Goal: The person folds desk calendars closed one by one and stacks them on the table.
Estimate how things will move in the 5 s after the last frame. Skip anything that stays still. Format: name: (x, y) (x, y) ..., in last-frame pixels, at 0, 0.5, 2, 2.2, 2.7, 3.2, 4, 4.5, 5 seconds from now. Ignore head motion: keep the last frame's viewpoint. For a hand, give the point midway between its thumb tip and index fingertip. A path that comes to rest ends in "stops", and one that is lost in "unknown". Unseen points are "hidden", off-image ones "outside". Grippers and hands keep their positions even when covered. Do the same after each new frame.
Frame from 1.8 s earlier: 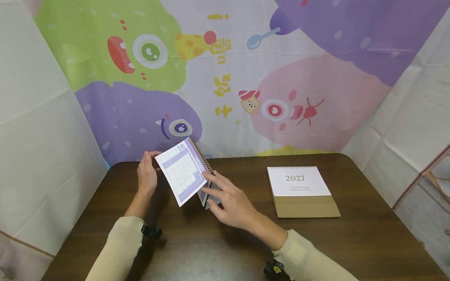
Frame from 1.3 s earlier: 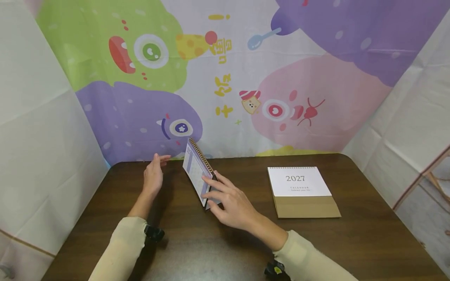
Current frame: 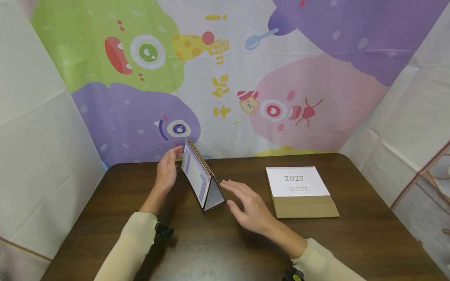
right hand: (222, 190) (223, 189) (218, 192) (217, 191) (218, 190) (219, 190) (221, 187) (220, 181) (217, 176)

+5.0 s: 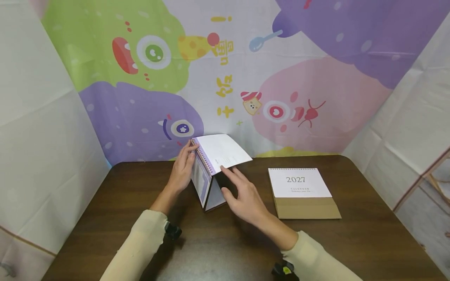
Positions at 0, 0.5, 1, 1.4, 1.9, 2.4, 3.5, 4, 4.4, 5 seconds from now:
brown 2027 desk calendar: (210, 170) (210, 165) (204, 166) (200, 170) (197, 164) (194, 163) (190, 171) (193, 172) (199, 173) (201, 173)
left hand: (195, 149) (198, 150) (194, 148) (174, 131) (170, 128) (163, 129) (152, 147) (163, 157) (176, 162) (180, 158)
right hand: (220, 176) (215, 174) (208, 177) (206, 179) (205, 183) (205, 184) (206, 190) (206, 192) stops

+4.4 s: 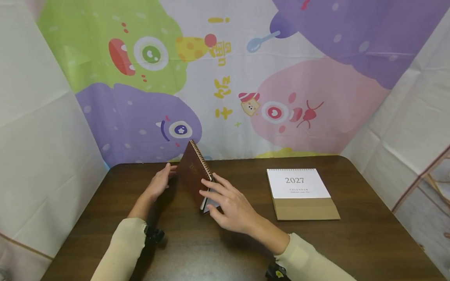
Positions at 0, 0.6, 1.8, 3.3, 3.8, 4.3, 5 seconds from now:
brown 2027 desk calendar: (197, 174) (199, 174) (201, 175) (204, 175) stops
left hand: (175, 163) (178, 159) (185, 156) (183, 155) (183, 155) (183, 157) (179, 155)
right hand: (203, 196) (205, 195) (207, 190) (214, 186) (215, 185) (221, 181) (228, 174)

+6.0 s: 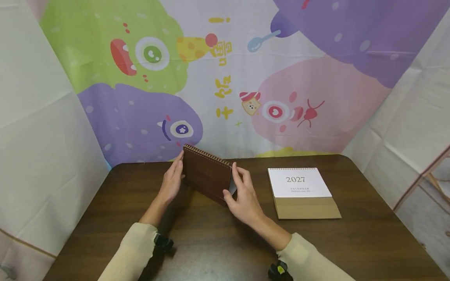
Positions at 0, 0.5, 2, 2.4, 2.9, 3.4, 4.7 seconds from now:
brown 2027 desk calendar: (207, 174) (209, 173) (210, 173) (214, 173) (214, 173) (215, 173) (219, 173)
right hand: (227, 174) (231, 171) (233, 171) (235, 168) (238, 168) (237, 170) (242, 162)

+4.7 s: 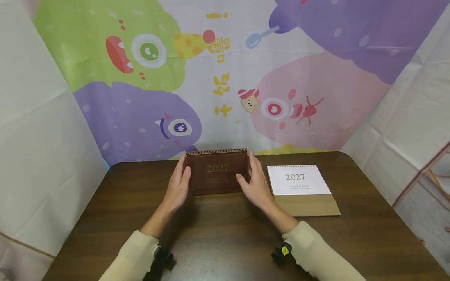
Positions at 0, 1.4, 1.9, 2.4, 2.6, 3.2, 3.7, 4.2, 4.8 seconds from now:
brown 2027 desk calendar: (218, 172) (218, 172) (219, 172) (225, 173) (228, 173) (229, 172) (229, 172) (228, 174) (230, 177)
left hand: (187, 158) (188, 160) (190, 161) (195, 162) (198, 162) (200, 162) (198, 165) (198, 166) (200, 169)
right hand: (241, 160) (243, 158) (244, 158) (249, 158) (252, 158) (254, 158) (253, 156) (251, 158) (251, 161)

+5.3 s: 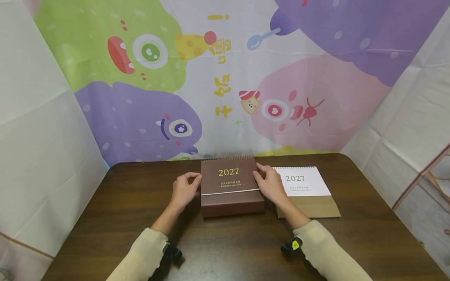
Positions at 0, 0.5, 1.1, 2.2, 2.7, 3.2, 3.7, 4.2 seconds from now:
brown 2027 desk calendar: (231, 186) (232, 190) (233, 193) (231, 195) (232, 197) (231, 198) (232, 199) hidden
left hand: (202, 174) (204, 178) (205, 182) (220, 181) (223, 188) (223, 193) unknown
right hand: (252, 166) (251, 170) (248, 174) (232, 179) (228, 188) (230, 192) (229, 193) unknown

